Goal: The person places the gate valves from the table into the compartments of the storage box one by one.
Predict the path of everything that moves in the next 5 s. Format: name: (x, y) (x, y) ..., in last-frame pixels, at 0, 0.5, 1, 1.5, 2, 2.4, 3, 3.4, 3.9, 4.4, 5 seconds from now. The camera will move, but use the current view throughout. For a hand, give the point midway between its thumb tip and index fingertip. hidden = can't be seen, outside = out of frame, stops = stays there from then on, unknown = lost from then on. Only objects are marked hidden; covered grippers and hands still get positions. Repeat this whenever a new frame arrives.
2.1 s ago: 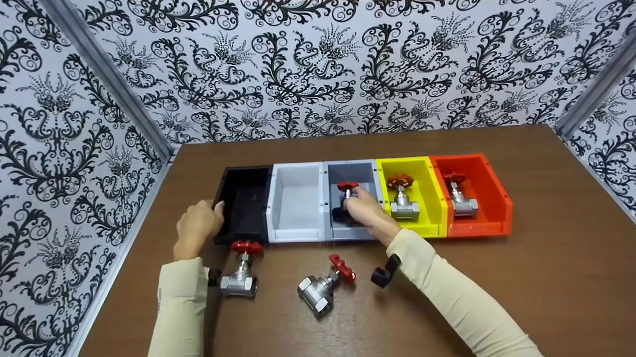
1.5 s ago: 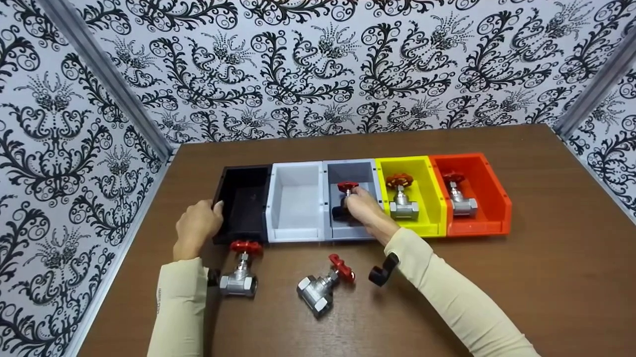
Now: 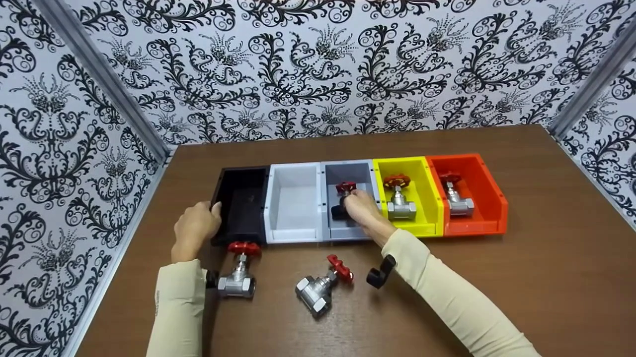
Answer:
right hand: (346, 201) (344, 201) (344, 199) (343, 200) (342, 199) (343, 198) (345, 198) (346, 202) (362, 207) (409, 191) (469, 173)

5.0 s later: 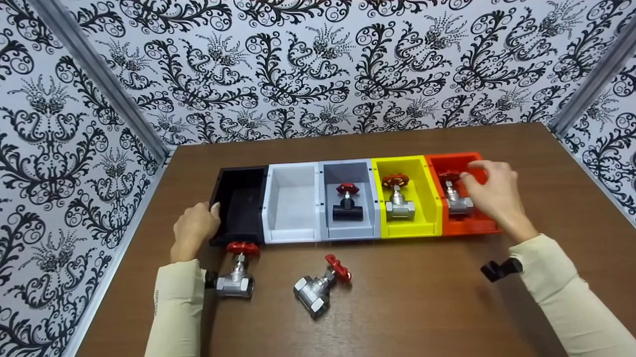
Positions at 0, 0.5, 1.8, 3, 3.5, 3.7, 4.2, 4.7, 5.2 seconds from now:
left hand: (216, 209) (216, 209) (216, 210) (215, 211) (214, 212) (212, 213) (207, 218) (237, 226) (264, 237)
right hand: (468, 172) (486, 177) (494, 200) stops

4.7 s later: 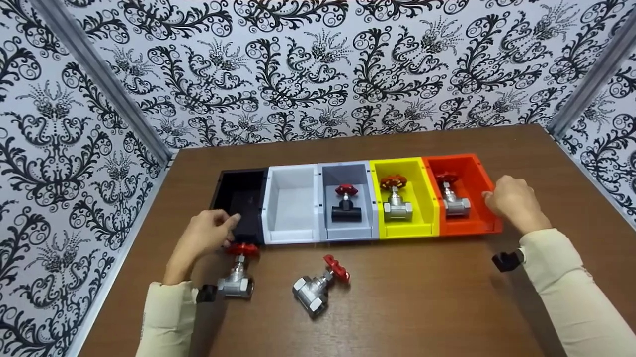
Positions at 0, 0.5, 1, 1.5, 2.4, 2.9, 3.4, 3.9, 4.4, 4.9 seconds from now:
left hand: (237, 227) (264, 238) (286, 251) (303, 257) (315, 260) (322, 266) (325, 273) (323, 280) (327, 278) (324, 282)

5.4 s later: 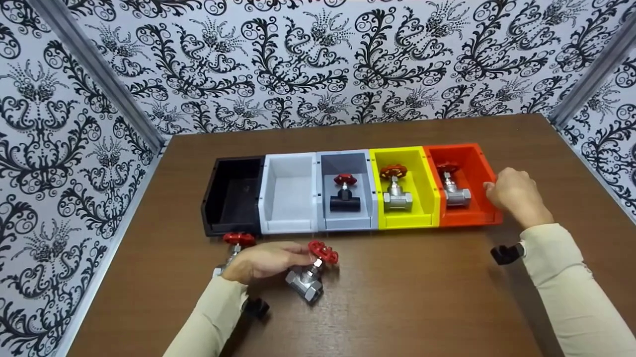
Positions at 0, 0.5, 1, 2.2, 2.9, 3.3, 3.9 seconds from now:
silver gate valve with red handwheel: (311, 273) (311, 270) (309, 268) (309, 260) (300, 244) (300, 234) (298, 221)
left hand: (320, 262) (321, 257) (319, 251) (321, 257) (310, 242) (308, 234) (306, 216)

